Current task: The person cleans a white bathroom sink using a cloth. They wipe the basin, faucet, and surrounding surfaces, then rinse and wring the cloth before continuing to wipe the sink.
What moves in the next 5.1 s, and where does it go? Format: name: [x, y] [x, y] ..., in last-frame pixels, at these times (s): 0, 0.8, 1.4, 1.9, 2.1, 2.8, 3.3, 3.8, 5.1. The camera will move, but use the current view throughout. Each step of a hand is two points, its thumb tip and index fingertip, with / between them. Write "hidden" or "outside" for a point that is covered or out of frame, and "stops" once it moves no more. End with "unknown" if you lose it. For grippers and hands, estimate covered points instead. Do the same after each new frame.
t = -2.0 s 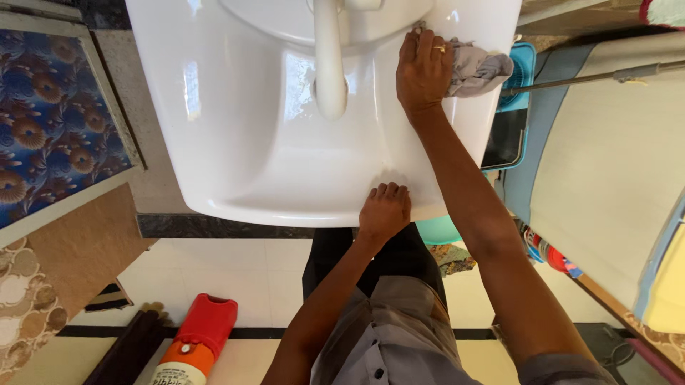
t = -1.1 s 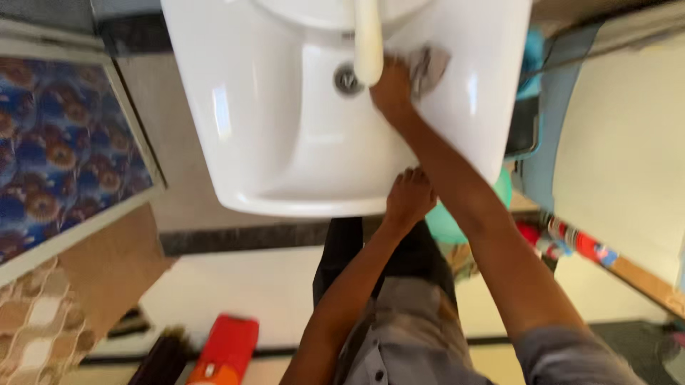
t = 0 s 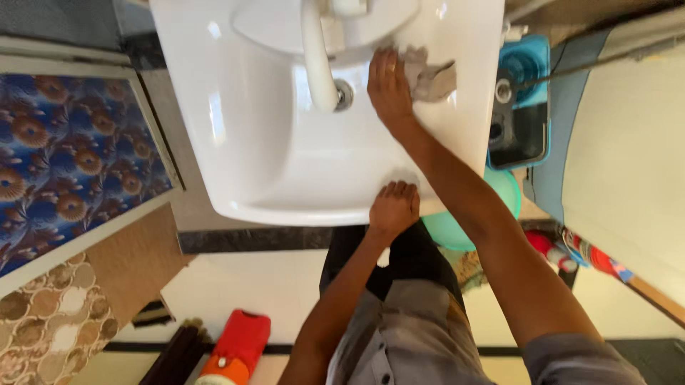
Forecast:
grey cleaning cloth: [427, 76] [409, 167] [354, 243] [356, 200] [349, 159] [333, 86] [350, 87] [357, 77] [349, 99]
left hand: [414, 188]/[411, 187] [378, 237]/[382, 227] [347, 233]/[358, 210] [354, 188]/[361, 184] [346, 150]/[351, 134] [321, 72]/[336, 62] [346, 64]/[361, 66] [338, 76]/[353, 72] [330, 82]/[347, 84]
right hand: [380, 68]/[383, 45] [388, 182]/[382, 174] [366, 247]/[364, 230] [406, 225]/[404, 208] [416, 118]/[416, 102] [360, 40]/[354, 49] [342, 58]/[338, 64] [346, 62]/[342, 64] [333, 71]/[333, 65]

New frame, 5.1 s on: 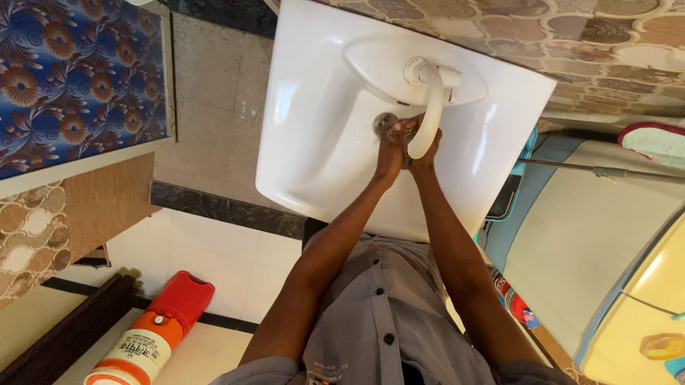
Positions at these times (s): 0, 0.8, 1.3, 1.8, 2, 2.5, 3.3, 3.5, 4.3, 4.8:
grey cleaning cloth: [405, 143] [401, 143] [409, 133] [393, 145] [395, 139] [397, 141] [396, 150] [389, 153] [399, 173] [400, 215]
white faucet handle: [451, 79] [451, 79] [451, 79] [451, 79] [451, 79] [451, 79] [458, 73] [462, 71] [456, 82] [456, 82]
left hand: [395, 123]/[403, 128] [391, 127]/[400, 122] [409, 127]/[407, 139] [388, 123]/[379, 125] [378, 118]/[389, 121] [393, 136]/[386, 122] [398, 125]/[404, 132] [386, 129]/[391, 131] [399, 144]/[402, 158] [411, 202]/[415, 197]
right hand: [404, 119]/[405, 113] [400, 122]/[403, 113] [413, 119]/[416, 109] [400, 139]/[402, 126] [418, 130]/[423, 117] [408, 137]/[412, 122] [464, 84]/[460, 74] [479, 81]/[484, 73] [406, 181]/[413, 163] [408, 215]/[416, 206]

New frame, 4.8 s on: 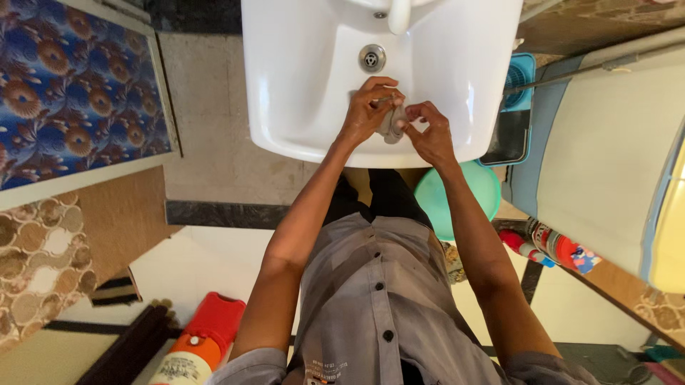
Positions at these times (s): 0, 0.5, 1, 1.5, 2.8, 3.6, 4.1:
grey cleaning cloth: [392, 122] [409, 130] [424, 124] [464, 130] [421, 124] [426, 114] [438, 120]
left hand: [397, 98]/[401, 94] [401, 136]/[400, 100] [404, 133]/[404, 115] [437, 136]/[434, 106] [438, 93]/[431, 99] [452, 100]/[450, 90] [465, 101]/[464, 91]
right hand: [400, 122]/[406, 110] [427, 111]/[426, 117] [450, 113]/[453, 114] [477, 107]/[477, 106] [438, 118]/[445, 108] [477, 125]/[473, 103] [461, 149]/[471, 109]

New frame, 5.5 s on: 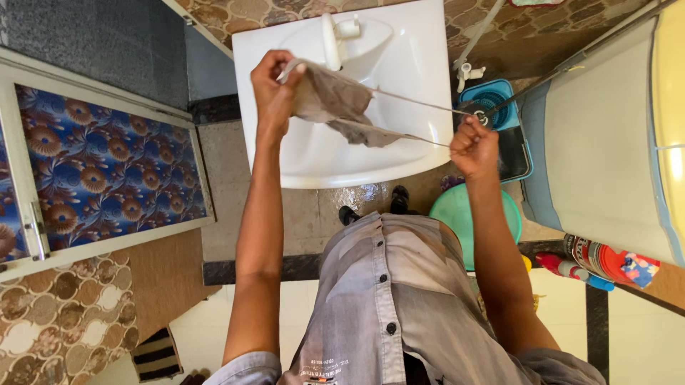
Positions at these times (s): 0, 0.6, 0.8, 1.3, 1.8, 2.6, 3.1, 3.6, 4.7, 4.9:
grey cleaning cloth: [336, 105] [343, 115] [344, 116] [353, 129] [358, 112] [388, 109] [402, 119] [401, 106] [392, 106] [383, 108]
left hand: [308, 65]/[299, 61] [298, 86]/[294, 82] [326, 91]/[326, 88] [368, 96]/[373, 95] [321, 72]/[321, 63] [337, 55]/[335, 55] [371, 122]/[387, 132] [355, 100]/[356, 97] [353, 74]/[350, 76] [362, 70]/[359, 71]
right hand: [473, 116]/[471, 121] [527, 104]/[523, 116] [498, 122]/[493, 124] [376, 139]/[380, 109] [425, 120]/[414, 115] [436, 99]/[422, 98] [424, 89]/[413, 84] [454, 78]/[445, 75] [454, 95]/[463, 94] [450, 95]/[473, 77]

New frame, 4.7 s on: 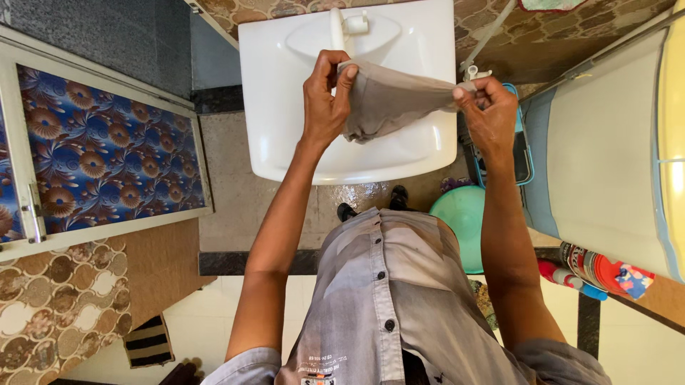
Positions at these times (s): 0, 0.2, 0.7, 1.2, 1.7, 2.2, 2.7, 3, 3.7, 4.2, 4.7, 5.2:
grey cleaning cloth: [392, 99] [382, 100] [379, 107] [377, 108] [410, 109] [427, 87] [382, 135] [403, 143] [394, 112] [366, 133] [324, 144] [342, 120]
left hand: [352, 65]/[349, 66] [361, 61]/[358, 62] [375, 68]/[373, 64] [371, 75]/[367, 61] [397, 163]/[397, 132] [382, 148]/[382, 141] [370, 129]/[387, 128] [399, 145]/[392, 138] [388, 161]/[378, 137] [319, 158]/[319, 153] stops
right hand: [455, 90]/[464, 90] [451, 90]/[475, 72] [388, 100]/[397, 88] [392, 118]/[400, 105] [412, 93]/[422, 89] [459, 47]/[471, 36] [394, 170]/[385, 151] [430, 128]/[413, 126] [395, 123]/[397, 107] [367, 132]/[362, 116] [320, 145]/[322, 122] [345, 108]/[357, 94]

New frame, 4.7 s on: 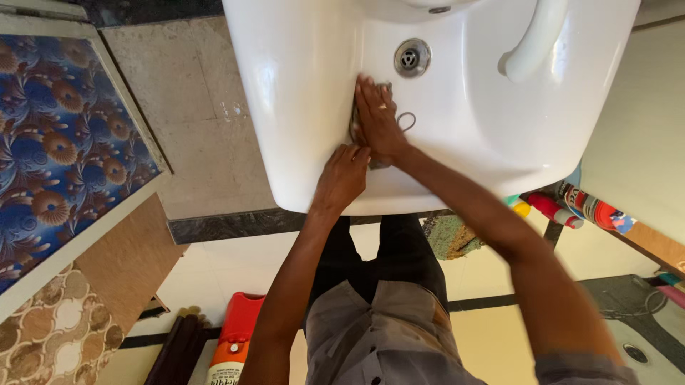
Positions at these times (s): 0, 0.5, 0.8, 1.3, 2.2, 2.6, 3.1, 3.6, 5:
grey cleaning cloth: [369, 123] [393, 77] [374, 104] [391, 93] [380, 81] [382, 81] [443, 94] [387, 152] [382, 179]
left hand: [365, 162]/[366, 153] [369, 161]/[368, 153] [365, 159]/[367, 152] [365, 158]/[367, 152] [368, 158]/[368, 154] [369, 157]/[370, 151] [368, 154]/[369, 150] [365, 149]/[367, 141] [356, 148]/[357, 142]
right hand: [362, 124]/[366, 85] [398, 54]/[424, 33] [371, 106]/[365, 80] [386, 84]/[393, 49] [380, 82]/[392, 43] [384, 105]/[367, 74] [447, 112]/[434, 85] [390, 166]/[372, 163] [372, 193]/[369, 181]

